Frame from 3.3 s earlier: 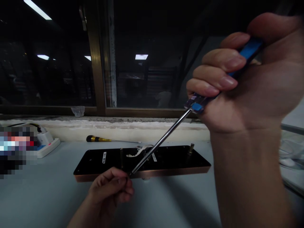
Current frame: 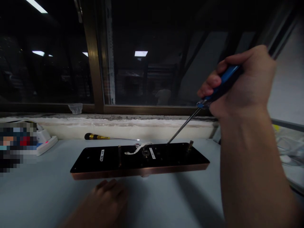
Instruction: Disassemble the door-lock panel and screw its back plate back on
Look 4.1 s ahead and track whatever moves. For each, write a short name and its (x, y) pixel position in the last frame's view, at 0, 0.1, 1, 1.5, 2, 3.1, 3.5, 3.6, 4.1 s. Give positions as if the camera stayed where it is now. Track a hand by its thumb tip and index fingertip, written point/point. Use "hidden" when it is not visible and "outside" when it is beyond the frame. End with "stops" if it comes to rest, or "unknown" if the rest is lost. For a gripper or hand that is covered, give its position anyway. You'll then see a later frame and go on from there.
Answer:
blue-handled screwdriver: (200, 106) (201, 107) (188, 101) (179, 102) (181, 103) (185, 102) (184, 102) (182, 102) (181, 102)
right hand: (228, 61)/(227, 69) (228, 60)/(227, 69) (214, 59)/(198, 67) (195, 57)/(183, 70) (189, 63)/(191, 68) (203, 57)/(193, 68) (197, 59)/(190, 70) (199, 58)/(187, 71) (189, 62)/(191, 70)

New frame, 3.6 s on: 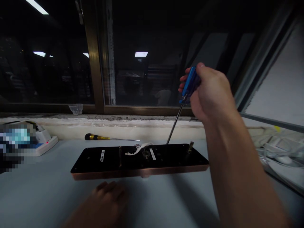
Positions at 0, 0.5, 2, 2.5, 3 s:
blue-handled screwdriver: (182, 103) (182, 103) (205, 95) (193, 99) (174, 106)
right hand: (200, 59)/(188, 72) (189, 63)/(192, 71) (265, 36)/(225, 55) (239, 43)/(208, 55) (234, 28)/(192, 57)

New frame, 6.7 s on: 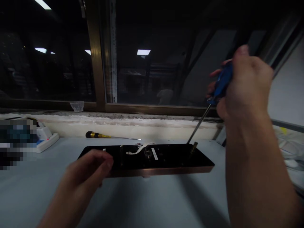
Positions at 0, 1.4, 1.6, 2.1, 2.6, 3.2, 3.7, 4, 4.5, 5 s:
blue-handled screwdriver: (211, 103) (211, 100) (209, 101) (211, 102) (208, 102) (211, 103) (212, 103) (219, 103) (222, 114) (226, 134)
left hand: (112, 158)/(109, 161) (98, 144)/(96, 145) (98, 144)/(96, 145) (99, 144)/(97, 145) (97, 145)/(97, 145) (96, 145)/(95, 145) (97, 145)/(96, 144) (97, 145)/(96, 144) (98, 146)/(96, 145) (96, 147)/(96, 150)
right hand: (243, 49)/(223, 66) (230, 66)/(218, 73) (220, 69)/(223, 71) (224, 67)/(231, 69) (224, 64)/(218, 72) (232, 61)/(220, 71) (240, 60)/(228, 69) (236, 64)/(241, 70) unknown

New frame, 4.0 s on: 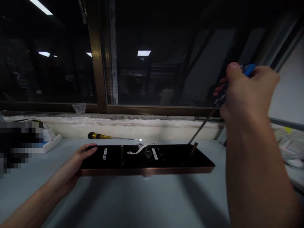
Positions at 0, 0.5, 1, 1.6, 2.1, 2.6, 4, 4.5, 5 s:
blue-handled screwdriver: (218, 104) (219, 113) (223, 134) (171, 219) (159, 223) (156, 221) stops
left hand: (99, 146)/(98, 144) (100, 147)/(99, 146) (98, 148)/(98, 151) (97, 149)/(99, 150) (98, 149)/(98, 150) (96, 147)/(95, 149) (81, 143)/(89, 143) (81, 143)/(93, 143) (80, 142)/(93, 141)

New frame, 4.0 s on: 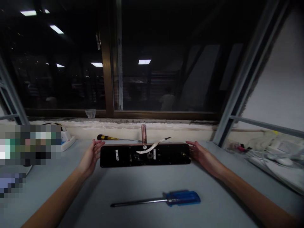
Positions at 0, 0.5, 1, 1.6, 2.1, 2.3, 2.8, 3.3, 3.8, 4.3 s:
left hand: (96, 141)/(102, 141) (96, 141)/(105, 141) (96, 140)/(105, 140) (98, 141)/(108, 141) (108, 143)/(109, 143) (109, 143)/(109, 143) (107, 141)/(110, 143) (105, 140)/(110, 143) (107, 140)/(111, 143) (113, 155)/(111, 143)
right hand: (193, 142)/(185, 142) (196, 140)/(181, 138) (196, 140)/(183, 138) (196, 141)/(182, 139) (195, 141)/(181, 140) (195, 141)/(181, 141) (186, 146)/(178, 143) stops

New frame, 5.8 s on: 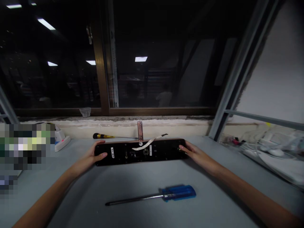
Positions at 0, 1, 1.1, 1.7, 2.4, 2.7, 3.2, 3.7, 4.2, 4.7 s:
black and copper door-lock panel: (141, 152) (141, 152) (141, 152) (141, 152) (141, 151) (141, 149) (142, 151) (144, 151) (145, 147) (146, 146)
left hand: (108, 152)/(106, 142) (107, 151)/(105, 142) (107, 151)/(105, 142) (108, 151)/(106, 142) (108, 149)/(106, 141) (107, 143)/(107, 142) (104, 142)/(104, 144) (103, 140)/(101, 139) (110, 146)/(111, 145) (111, 146)/(114, 145)
right hand: (178, 145)/(174, 144) (178, 145)/(173, 144) (178, 145)/(172, 144) (179, 145)/(173, 143) (179, 143)/(175, 143) (182, 142)/(181, 142) (183, 139)/(181, 143) (189, 135)/(183, 143) (199, 146)/(200, 151) unknown

